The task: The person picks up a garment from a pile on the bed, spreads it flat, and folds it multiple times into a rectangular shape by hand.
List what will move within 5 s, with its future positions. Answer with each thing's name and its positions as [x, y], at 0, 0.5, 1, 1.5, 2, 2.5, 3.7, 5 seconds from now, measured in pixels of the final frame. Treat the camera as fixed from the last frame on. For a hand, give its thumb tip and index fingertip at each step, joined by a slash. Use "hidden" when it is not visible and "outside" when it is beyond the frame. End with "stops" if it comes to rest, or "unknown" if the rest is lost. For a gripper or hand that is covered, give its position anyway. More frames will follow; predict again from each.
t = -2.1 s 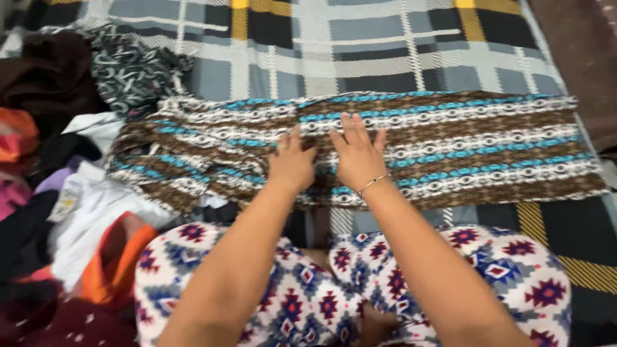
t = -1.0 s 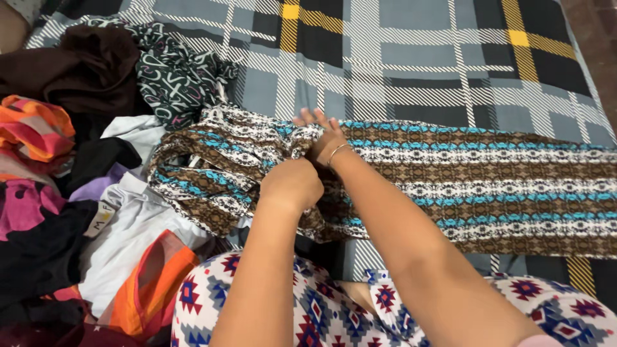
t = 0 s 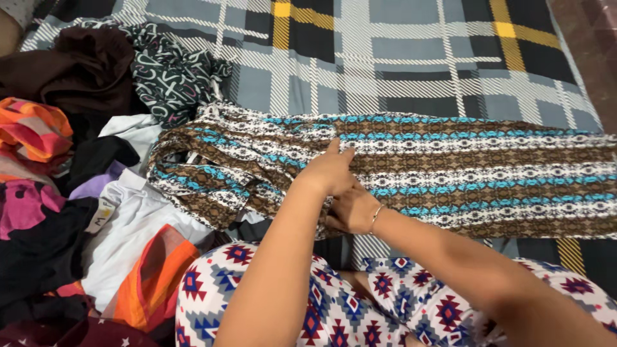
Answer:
left hand: [345, 178]/[352, 147] [364, 189]/[369, 177] [368, 200]/[373, 162] [367, 201]/[368, 161] [366, 200]/[368, 161] [364, 199]/[366, 162] [240, 131]/[210, 136] [324, 206]/[296, 193]
right hand: [326, 216]/[330, 188] [389, 219]/[379, 186] [442, 158]/[449, 130] [399, 168]/[403, 140] [409, 158]/[424, 128] [525, 156]/[554, 140] [383, 194]/[381, 158] [387, 153]/[396, 139]

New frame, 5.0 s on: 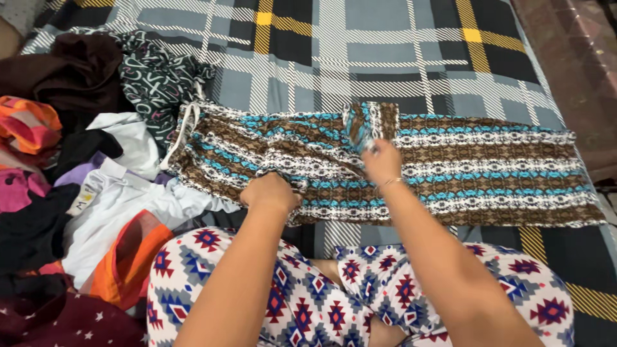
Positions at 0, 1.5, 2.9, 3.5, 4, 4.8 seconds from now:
brown, white and turquoise striped pants: [362, 172] [369, 164] [363, 164] [359, 159] [368, 153] [373, 153]
left hand: [298, 198]/[274, 187] [286, 133]/[286, 117] [263, 122]/[260, 118] [255, 114]/[251, 112] [320, 140]/[319, 131] [345, 116]/[353, 108]
right hand: [362, 150]/[371, 137] [527, 145]/[524, 133] [544, 146]/[553, 130] [562, 127]/[574, 118] [439, 123]/[440, 117] [340, 205]/[342, 202]

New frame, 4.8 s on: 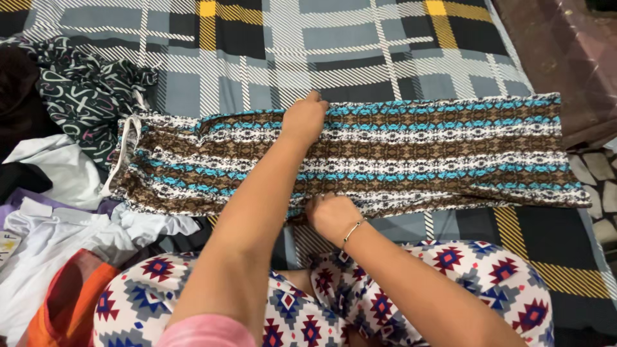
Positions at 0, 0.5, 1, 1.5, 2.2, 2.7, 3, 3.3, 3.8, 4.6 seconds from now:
brown, white and turquoise striped pants: [347, 156] [342, 157] [343, 155] [325, 149] [313, 151] [311, 149] [309, 154] [311, 150] [309, 150] [325, 152]
left hand: [315, 115]/[324, 104] [328, 106]/[334, 100] [328, 94]/[329, 86] [376, 114]/[390, 112] [390, 123]/[379, 112] [374, 108]/[374, 106] [374, 104]/[374, 101] [384, 90]/[385, 91] [387, 99]/[387, 91] [420, 215]/[426, 211]
right hand: [317, 215]/[319, 210] [320, 220]/[313, 212] [322, 228]/[312, 226] [397, 196]/[394, 196] [399, 207]/[396, 204] [387, 200]/[385, 196] [389, 204]/[388, 199] [393, 208]/[390, 204] [417, 202]/[413, 196] [437, 180]/[440, 177]

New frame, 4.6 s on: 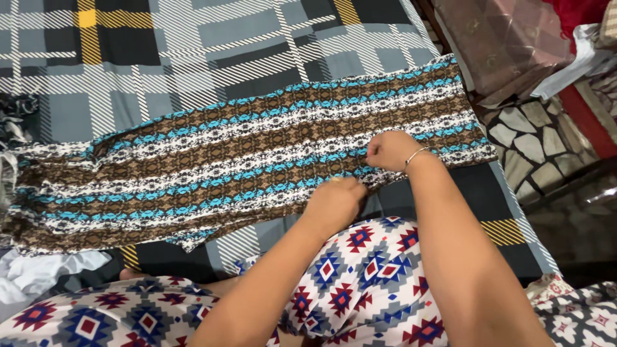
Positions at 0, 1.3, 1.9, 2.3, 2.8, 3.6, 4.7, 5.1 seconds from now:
brown, white and turquoise striped pants: [253, 159] [268, 166] [267, 163] [267, 167] [272, 168] [233, 183] [247, 191] [247, 191]
left hand: [355, 205]/[360, 200] [80, 173]/[33, 155] [26, 160]/[28, 162] [111, 170]/[44, 147] [49, 195]/[25, 171] [210, 229]/[215, 209] [183, 249]/[123, 200] [181, 260]/[127, 201]
right hand: [371, 166]/[374, 162] [237, 217]/[229, 188] [230, 223]/[222, 192] [218, 246]/[208, 197] [211, 261]/[197, 247] [239, 205]/[239, 202] [409, 171]/[433, 129] [405, 154]/[427, 125]

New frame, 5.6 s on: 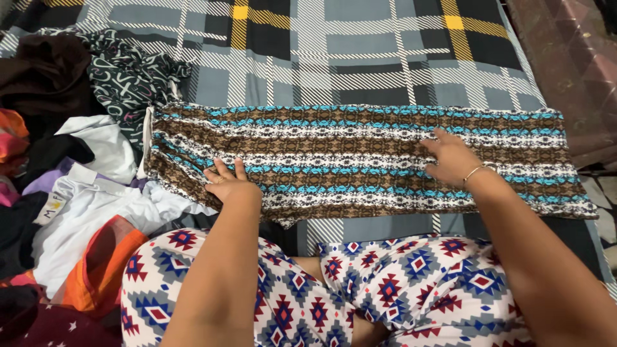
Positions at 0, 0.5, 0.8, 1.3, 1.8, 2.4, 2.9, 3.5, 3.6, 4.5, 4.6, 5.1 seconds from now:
left hand: [252, 189]/[235, 158] [259, 190]/[238, 157] [331, 218]/[322, 191] [344, 210]/[329, 206] [306, 157]/[278, 135] [335, 172]/[325, 144] [266, 129]/[241, 118] [352, 166]/[349, 140] [338, 153]/[331, 129] [347, 191]/[341, 156] [346, 183]/[338, 151] [322, 169]/[293, 146]
right hand: [421, 172]/[416, 153] [405, 174]/[407, 141] [379, 202]/[372, 161] [382, 202]/[369, 159] [343, 209]/[358, 160] [339, 211]/[355, 157] [339, 210]/[356, 158] [340, 212]/[357, 156] [339, 212]/[356, 156] [341, 213]/[355, 155] [340, 211]/[356, 155] [335, 207]/[352, 155]

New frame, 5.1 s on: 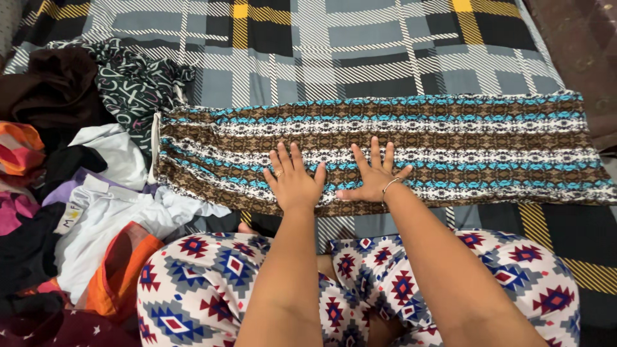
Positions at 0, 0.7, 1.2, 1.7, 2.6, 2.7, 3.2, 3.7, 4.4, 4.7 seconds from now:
brown, white and turquoise striped pants: [368, 156] [368, 156] [368, 156] [368, 156] [368, 156] [368, 156] [368, 156] [368, 156] [373, 158] [371, 171]
left hand: [322, 163]/[292, 142] [317, 164]/[293, 144] [316, 166]/[292, 146] [317, 168]/[293, 148] [317, 166]/[293, 146] [317, 167]/[293, 148] [316, 166]/[293, 146] [316, 164]/[292, 148] [255, 135]/[263, 115] [219, 146]/[215, 137]
right hand: [337, 201]/[353, 148] [349, 146]/[370, 124] [349, 150]/[365, 126] [325, 165]/[336, 137] [361, 140]/[387, 121] [349, 149]/[369, 125] [441, 139]/[456, 112] [514, 145]/[540, 129] [466, 126]/[463, 100] [504, 131]/[515, 121]

